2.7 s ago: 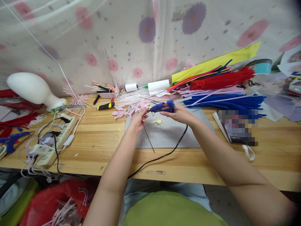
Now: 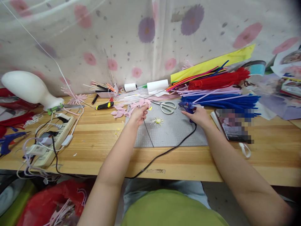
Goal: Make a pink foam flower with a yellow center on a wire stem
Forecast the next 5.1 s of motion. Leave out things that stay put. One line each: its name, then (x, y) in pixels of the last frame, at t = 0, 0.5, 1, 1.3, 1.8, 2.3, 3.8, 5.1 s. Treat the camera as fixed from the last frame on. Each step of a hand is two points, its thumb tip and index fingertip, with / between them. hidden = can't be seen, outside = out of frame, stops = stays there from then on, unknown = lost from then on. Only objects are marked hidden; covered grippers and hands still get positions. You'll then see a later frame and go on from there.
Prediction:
wire stem with pink petals: (143, 119) (143, 118) (142, 118) (142, 115) (136, 103) (142, 103) (145, 103) (145, 104)
left hand: (150, 105)/(147, 106) (158, 112)/(154, 112) (150, 112)/(151, 109) (149, 106)/(148, 109) (141, 95)/(142, 97) (147, 105)/(149, 104) (150, 105)/(152, 106) (149, 101)/(150, 104)

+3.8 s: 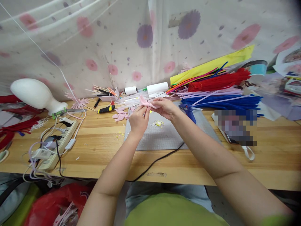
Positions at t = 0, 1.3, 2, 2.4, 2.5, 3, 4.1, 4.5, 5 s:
wire stem with pink petals: (145, 107) (145, 108) (145, 110) (144, 111) (144, 111) (145, 110) (150, 118) (144, 116) (136, 110)
left hand: (150, 108)/(152, 109) (149, 104)/(150, 107) (150, 105)/(151, 107) (149, 106)/(151, 109) (149, 106)/(150, 109) (148, 106)/(149, 110) (153, 110)/(153, 111) (144, 104)/(142, 106) (143, 107)/(141, 108)
right hand: (149, 104)/(155, 100) (148, 106)/(148, 103) (148, 104)/(150, 104) (147, 104)/(150, 104) (147, 104)/(150, 105) (149, 101)/(153, 105) (146, 104)/(149, 107) (143, 108)/(144, 111) (146, 113)/(148, 116)

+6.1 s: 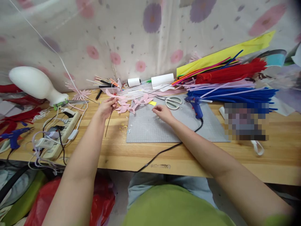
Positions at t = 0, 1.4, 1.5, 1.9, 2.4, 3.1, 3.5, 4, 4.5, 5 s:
wire stem with pink petals: (112, 109) (122, 117) (131, 118) (147, 118) (150, 120) (150, 120) (147, 119) (150, 119) (148, 119) (144, 116)
small pink petal piece: hidden (147, 111) (152, 114) (159, 113) (155, 109) (151, 107) (151, 107) (153, 105) (151, 105) hidden
left hand: (119, 99)/(118, 100) (124, 105)/(124, 105) (132, 105)/(133, 106) (148, 105)/(148, 106) (152, 108)/(151, 108) (151, 108)/(152, 108) (150, 106)/(151, 109) (150, 105)/(152, 107) (152, 104)/(152, 107) (148, 103)/(146, 105)
right hand: (153, 110)/(152, 111) (146, 111)/(149, 111) (151, 112)/(152, 112) (155, 108)/(157, 109) (152, 102)/(152, 105) (149, 103)/(147, 103) (152, 107)/(149, 108) (152, 105)/(152, 106) (152, 103)/(148, 103) (171, 113)/(169, 112)

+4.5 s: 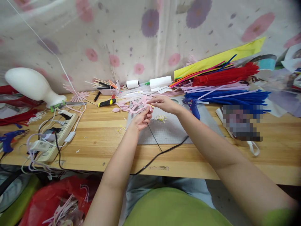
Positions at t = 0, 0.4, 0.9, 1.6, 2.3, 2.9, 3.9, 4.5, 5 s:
blue hot glue gun: (192, 105) (192, 105) (187, 103) (178, 99) (166, 94) (172, 99) (167, 98) (187, 101) (181, 105)
left hand: (150, 105)/(150, 108) (146, 104)/(144, 107) (150, 102)/(147, 104) (150, 105)/(149, 105) (153, 105)/(151, 105) (151, 106)/(150, 106) (145, 109)/(143, 108) (147, 108)/(145, 108) (149, 109)/(147, 108)
right hand: (150, 104)/(146, 105) (170, 114)/(167, 113) unknown

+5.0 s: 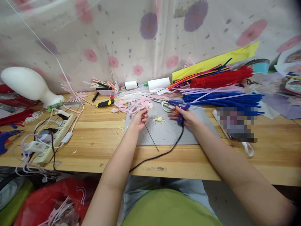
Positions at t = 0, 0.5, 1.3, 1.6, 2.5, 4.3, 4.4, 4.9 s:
blue hot glue gun: (179, 107) (177, 100) (186, 111) stops
wire stem with pink petals: (143, 121) (141, 122) (141, 126) (143, 127) (147, 125) (129, 121) (131, 122) (149, 116)
left hand: (147, 110)/(146, 109) (144, 112)/(142, 112) (143, 115)/(142, 115) (146, 117)/(146, 116) (154, 119)/(149, 113) (137, 114)/(134, 112) (137, 114)/(134, 112) (154, 120)/(150, 108)
right hand: (174, 106)/(174, 110) (171, 100)/(173, 103) (184, 120)/(192, 118) (155, 112)/(156, 114) (162, 106)/(166, 103) (161, 112)/(161, 108) (161, 112)/(161, 108) (159, 115)/(159, 108)

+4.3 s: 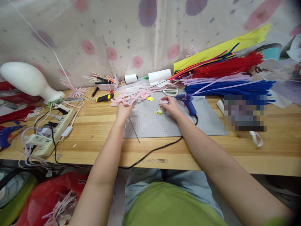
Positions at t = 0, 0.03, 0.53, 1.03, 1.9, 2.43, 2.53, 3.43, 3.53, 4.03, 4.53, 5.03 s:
wire stem with pink petals: (128, 114) (131, 115) (149, 109) (139, 111) (145, 119) (147, 120) (147, 120) (146, 119) stops
small pink petal piece: (163, 102) (163, 102) (161, 102) (161, 102) (153, 108) (153, 110) (153, 110) (156, 111) (156, 111) (156, 110) (153, 108) (154, 108)
left hand: (137, 107)/(133, 105) (137, 107)/(133, 105) (154, 113)/(150, 101) (146, 111)/(140, 103) (151, 106)/(149, 107) (151, 108)/(149, 108) (150, 108)/(149, 108) (153, 108)/(149, 105) (155, 109)/(149, 105) (155, 110)/(145, 103) (151, 108)/(140, 106) (153, 109)/(143, 106)
right hand: (161, 105)/(161, 100) (161, 105)/(161, 100) (159, 107)/(159, 101) (159, 108)/(158, 101) (154, 107)/(154, 105) (151, 108)/(153, 108) (151, 108)/(153, 109) (151, 108)/(153, 108) (152, 109)/(154, 109) (152, 108)/(154, 107) (151, 104)/(151, 104) (149, 108)/(152, 108)

